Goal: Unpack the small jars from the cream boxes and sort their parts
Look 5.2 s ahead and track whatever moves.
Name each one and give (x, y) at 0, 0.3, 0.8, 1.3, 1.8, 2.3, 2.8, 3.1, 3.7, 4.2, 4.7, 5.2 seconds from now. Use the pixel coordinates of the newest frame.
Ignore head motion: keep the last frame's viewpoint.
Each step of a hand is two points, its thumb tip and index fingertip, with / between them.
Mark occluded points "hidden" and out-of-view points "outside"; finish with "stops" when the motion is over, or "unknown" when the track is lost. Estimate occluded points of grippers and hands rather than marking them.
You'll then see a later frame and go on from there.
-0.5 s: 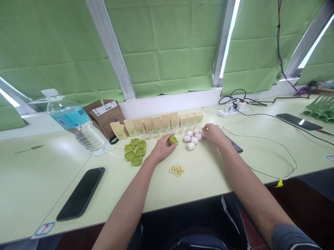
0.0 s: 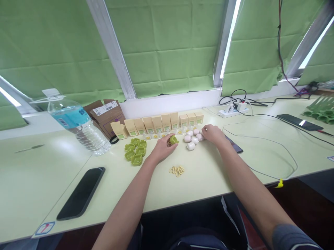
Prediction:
yellow cord loop: hidden hidden hidden (171, 137) (169, 138) (167, 141) (167, 142) (168, 142) (181, 138) stops
left hand: (177, 144)/(176, 135) (178, 144)/(176, 135) (179, 145)/(178, 135) (173, 140)/(174, 132) (173, 139)/(175, 138) (173, 139)/(175, 139) (173, 141)/(176, 141) (172, 141)/(176, 141) (178, 145)/(180, 134) stops
right hand: (204, 130)/(203, 133) (201, 128)/(200, 128) (178, 140)/(176, 140) (180, 137)/(180, 140) (180, 137)/(179, 140) (180, 139)/(184, 145) (180, 141)/(184, 146) (179, 140)/(182, 146) (179, 141)/(178, 142) (179, 140)/(180, 140) stops

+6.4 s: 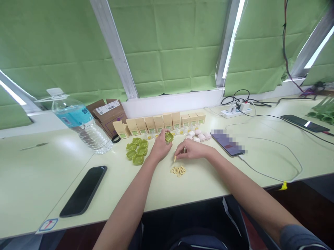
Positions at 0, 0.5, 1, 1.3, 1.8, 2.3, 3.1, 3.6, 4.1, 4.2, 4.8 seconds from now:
green plastic lid: (169, 138) (169, 138) (170, 137) (170, 138) (130, 141) (120, 155) (127, 157) (126, 159) (125, 163) (124, 162) (120, 162)
yellow cord loop: (175, 159) (179, 167) (178, 169) hidden hidden hidden hidden hidden hidden hidden hidden
green plastic lid: (138, 160) (138, 160) (138, 160) (138, 160) (138, 160) (138, 160) (138, 160) (138, 160) (138, 161) (138, 161) (133, 163)
left hand: (169, 143)/(170, 132) (170, 143)/(171, 133) (171, 143)/(172, 134) (173, 142)/(173, 133) (133, 145)/(133, 135) (123, 157)/(118, 152) (124, 149)/(125, 143) (148, 143)/(142, 140) (144, 146)/(138, 144) (146, 141)/(141, 139) (178, 142)/(178, 145)
right hand: (177, 159)/(175, 160) (184, 161)/(183, 167) (180, 160)/(182, 165) (179, 156)/(185, 159) (178, 152)/(183, 156) (178, 149)/(186, 153) (178, 150)/(186, 153) (177, 149)/(185, 153) (178, 149)/(185, 152) (178, 147)/(184, 152) (187, 126)/(184, 125)

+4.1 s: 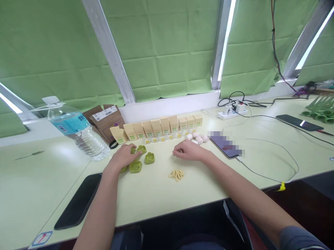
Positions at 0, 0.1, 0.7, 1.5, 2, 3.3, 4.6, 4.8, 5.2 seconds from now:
cream cardboard box: (183, 123) (183, 123) (183, 123) (181, 123) (184, 116) (175, 143) (170, 142) (168, 142) (170, 144)
left hand: (142, 151)/(137, 149) (144, 146)/(140, 144) (176, 146)/(176, 149) (159, 149)/(161, 150) (150, 150)/(150, 152) (174, 144)/(173, 137) (174, 146)/(167, 134) (174, 146)/(165, 137) (176, 148)/(166, 140)
right hand: (176, 153)/(183, 156) (176, 151)/(183, 155) (185, 129)/(182, 128) (181, 125)/(178, 118) (184, 116)/(184, 107) (173, 145)/(172, 135) (176, 142)/(174, 131) (172, 147)/(171, 132) (173, 153)/(170, 135)

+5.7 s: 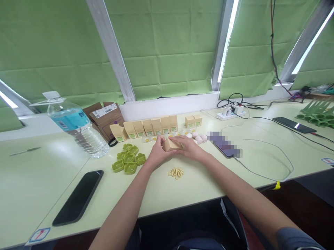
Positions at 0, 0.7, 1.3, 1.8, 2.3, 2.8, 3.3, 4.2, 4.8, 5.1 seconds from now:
left hand: (177, 151)/(165, 144) (179, 151)/(166, 146) (178, 150)/(165, 144) (178, 148)/(164, 139) (175, 145)/(169, 138) (176, 147)/(167, 132) (178, 150)/(174, 138) (177, 150)/(168, 139) (176, 149)/(168, 139) (177, 151)/(171, 143)
right hand: (173, 151)/(168, 138) (176, 151)/(168, 138) (175, 150)/(169, 137) (175, 149)/(171, 135) (175, 147)/(174, 131) (176, 149)/(174, 135) (174, 151)/(172, 138) (175, 152)/(176, 138) (183, 148)/(176, 141) (179, 140)/(179, 144)

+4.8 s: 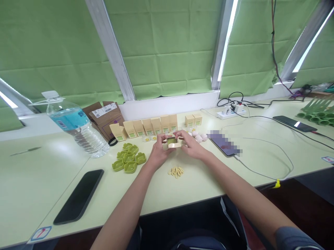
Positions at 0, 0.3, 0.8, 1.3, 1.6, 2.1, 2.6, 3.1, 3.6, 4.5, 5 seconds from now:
cream cardboard box: (174, 142) (175, 145) (175, 146) (175, 147) (176, 148) (175, 147) (173, 145) (172, 143) (167, 138) (168, 122) (182, 108)
small clear jar with green lid: (171, 141) (174, 144) (175, 145) hidden hidden hidden (175, 142) (180, 137) (184, 133) (176, 153) (175, 153)
left hand: (176, 148)/(168, 138) (176, 150)/(171, 142) (174, 150)/(173, 141) (174, 149)/(177, 142) (172, 151)/(179, 146) (174, 148)/(176, 141) (173, 148)/(170, 139) (174, 148)/(170, 139) (170, 143)/(163, 134) (171, 125)/(167, 120) (183, 112)/(179, 104)
right hand: (183, 147)/(176, 140) (178, 139)/(178, 143) (181, 143)/(175, 146) (178, 145)/(175, 150) (176, 151)/(176, 151) (178, 144)/(177, 145) (178, 140)/(178, 140) (186, 132)/(185, 133) (190, 128)/(189, 129) (177, 146)/(176, 147) (177, 147)/(175, 148)

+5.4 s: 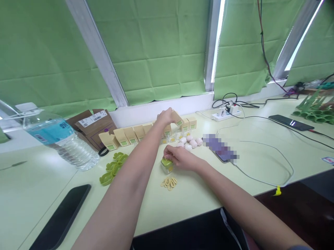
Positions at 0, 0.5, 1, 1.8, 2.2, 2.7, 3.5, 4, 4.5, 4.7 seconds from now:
cream cardboard box: (176, 119) (174, 119) (175, 125) stops
small clear jar with green lid: (167, 165) (167, 165) (168, 165) (169, 158) (168, 155) (166, 153) stops
left hand: (176, 123)/(173, 115) (173, 125)/(172, 116) (173, 130)/(173, 121) (167, 140)/(166, 136) (171, 155)/(168, 145) (170, 153)/(169, 148) (165, 148)/(161, 149) (164, 148)/(163, 152) stops
right hand: (169, 157)/(167, 158) (169, 157)/(166, 158) (169, 157)/(166, 158) (172, 150)/(171, 152) (170, 149)/(170, 150) (169, 146)/(166, 142) (166, 159)/(163, 144) stops

